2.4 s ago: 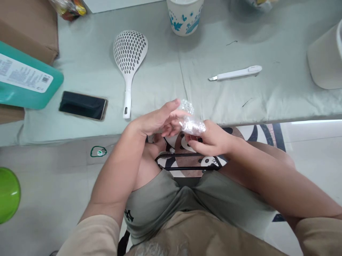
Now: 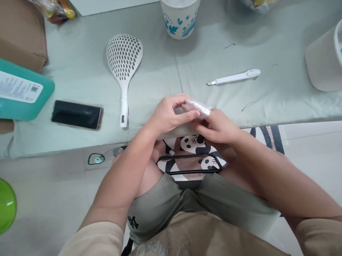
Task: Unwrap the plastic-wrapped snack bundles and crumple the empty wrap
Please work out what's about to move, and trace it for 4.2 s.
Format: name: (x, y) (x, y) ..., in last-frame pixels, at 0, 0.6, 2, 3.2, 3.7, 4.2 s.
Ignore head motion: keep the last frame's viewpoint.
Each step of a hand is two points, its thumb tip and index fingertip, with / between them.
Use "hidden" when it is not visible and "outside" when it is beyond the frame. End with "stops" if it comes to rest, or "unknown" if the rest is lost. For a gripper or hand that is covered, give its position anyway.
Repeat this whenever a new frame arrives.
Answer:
clear plastic wrap: (198, 108) (195, 104) (193, 101) (190, 92) (194, 85) (188, 83)
left hand: (205, 113)/(196, 111) (204, 101)/(190, 105) (201, 109)/(193, 99) (198, 103)/(192, 100) (194, 88)/(188, 93) (181, 71)/(184, 71)
right hand: (195, 126)/(193, 126) (195, 108)/(194, 101) (194, 107)/(194, 97) (195, 83)/(196, 94) (196, 87)/(197, 94) (191, 86)/(194, 90)

